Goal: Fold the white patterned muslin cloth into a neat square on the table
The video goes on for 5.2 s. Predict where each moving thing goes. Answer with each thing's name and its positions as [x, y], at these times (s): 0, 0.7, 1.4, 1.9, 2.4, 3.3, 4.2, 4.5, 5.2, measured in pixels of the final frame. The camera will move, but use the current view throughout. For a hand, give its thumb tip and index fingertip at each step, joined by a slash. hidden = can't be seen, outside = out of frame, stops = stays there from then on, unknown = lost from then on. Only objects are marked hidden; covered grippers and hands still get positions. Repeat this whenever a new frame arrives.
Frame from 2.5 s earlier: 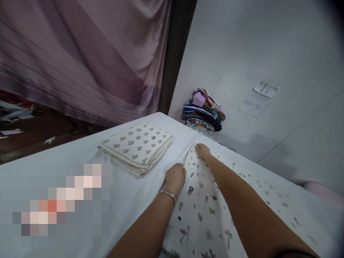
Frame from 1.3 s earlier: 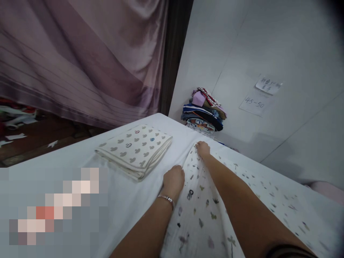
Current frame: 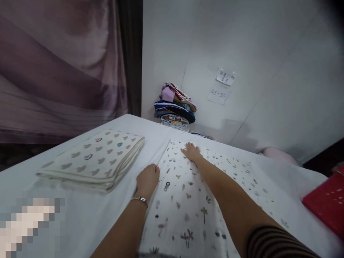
white muslin cloth with small plant print: [204, 183] [202, 185] [202, 182] [195, 180] [201, 184] [208, 185] stops
right hand: [182, 149]/[185, 145] [203, 152]/[205, 148] [232, 164]/[235, 161] [239, 164]/[242, 161] [241, 162]/[244, 161] [180, 162]/[182, 154] [173, 155]/[170, 151] [169, 152]/[165, 150] [170, 153]/[166, 154]

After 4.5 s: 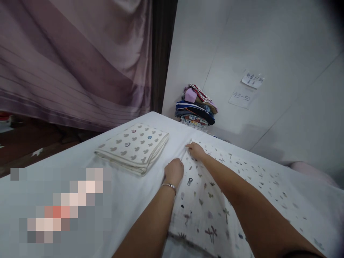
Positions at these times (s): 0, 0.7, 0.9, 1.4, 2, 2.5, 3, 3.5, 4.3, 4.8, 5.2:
white muslin cloth with small plant print: [228, 183] [228, 183] [227, 183] [228, 183] [228, 183] [229, 183] [228, 183] [226, 182] [226, 180] [221, 177] [222, 178]
right hand: [190, 149]/[185, 146] [191, 150]/[187, 150] [190, 150]/[187, 151] [191, 150]/[186, 149] [192, 152]/[188, 151] [191, 152]/[189, 153] [189, 152]/[186, 152] [189, 152]/[187, 152] [188, 151]/[185, 151] [194, 144]/[190, 145] [202, 141]/[200, 141]

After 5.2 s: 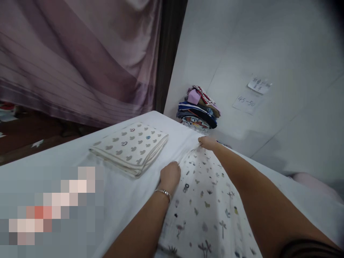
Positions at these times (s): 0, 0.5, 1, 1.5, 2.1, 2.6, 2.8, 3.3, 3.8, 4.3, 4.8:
white muslin cloth with small plant print: [221, 186] [240, 215] [244, 217] [247, 218] [248, 217] [248, 217] [249, 218] stops
left hand: [178, 167]/[177, 170] [180, 166]/[178, 168] [191, 169]/[189, 162] [221, 184]/[222, 182] [222, 180]/[219, 181] [224, 181]/[221, 182] [224, 182]/[221, 183] [225, 186]/[222, 187] [204, 173]/[206, 170] [200, 175]/[203, 173] [204, 175]/[204, 175]
right hand: [202, 145]/[200, 144] [228, 181]/[225, 179] [227, 184]/[224, 182] [226, 186]/[222, 182] [226, 187]/[226, 184] [223, 185]/[226, 187] [227, 186]/[228, 186] [230, 187]/[231, 182] [230, 183]/[228, 177] [231, 182]/[228, 176] [233, 181]/[228, 176]

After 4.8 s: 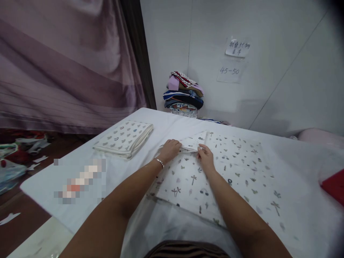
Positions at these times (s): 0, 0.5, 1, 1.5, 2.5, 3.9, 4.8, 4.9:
white muslin cloth with small plant print: [215, 171] [215, 171] [215, 172] [214, 172] [213, 171] [209, 173] stops
left hand: [179, 148]/[180, 148] [181, 151]/[183, 151] [185, 156]/[185, 152] [183, 154]/[186, 152] [183, 152]/[186, 150] [172, 153]/[172, 154] stops
right hand: [198, 148]/[198, 145] [200, 147]/[200, 145] [202, 147]/[201, 145] [203, 146]/[203, 145] [186, 153]/[184, 146] [191, 148]/[189, 147] stops

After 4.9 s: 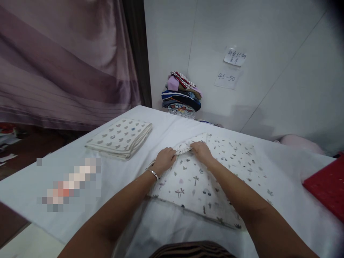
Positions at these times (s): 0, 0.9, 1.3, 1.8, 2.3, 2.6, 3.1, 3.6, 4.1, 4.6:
white muslin cloth with small plant print: [210, 171] [203, 162] [198, 160] [200, 160] [200, 159] [201, 159] stops
left hand: [175, 156]/[175, 156] [163, 143]/[165, 146] [162, 144]/[164, 147] [162, 144]/[164, 147] [162, 144]/[164, 147] [162, 144]/[164, 147] [163, 143]/[164, 147] [161, 144]/[158, 150] [163, 148]/[159, 153] [160, 145]/[159, 153]
right hand: [192, 148]/[189, 147] [180, 124]/[178, 126] [174, 129]/[172, 131] [176, 129]/[177, 124] [172, 131]/[173, 130] [173, 131]/[173, 129] [169, 137]/[171, 133] stops

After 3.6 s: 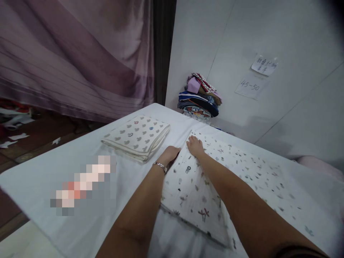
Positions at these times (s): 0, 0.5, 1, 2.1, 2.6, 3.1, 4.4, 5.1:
white muslin cloth with small plant print: [227, 176] [227, 176] [227, 175] [228, 176] [227, 177] [230, 182] [228, 180] [234, 188]
left hand: [181, 149]/[178, 155] [182, 154]/[178, 159] [181, 150]/[178, 159] [176, 161]/[174, 162] [176, 161]/[174, 163] [176, 160]/[174, 162] [175, 160]/[173, 162] [176, 159]/[171, 169]
right hand: [188, 142]/[189, 137] [188, 142]/[189, 138] [188, 142]/[188, 138] [187, 142]/[188, 138] [187, 145]/[189, 140] [186, 176]/[190, 164] [169, 189]/[174, 170] [169, 191]/[174, 171]

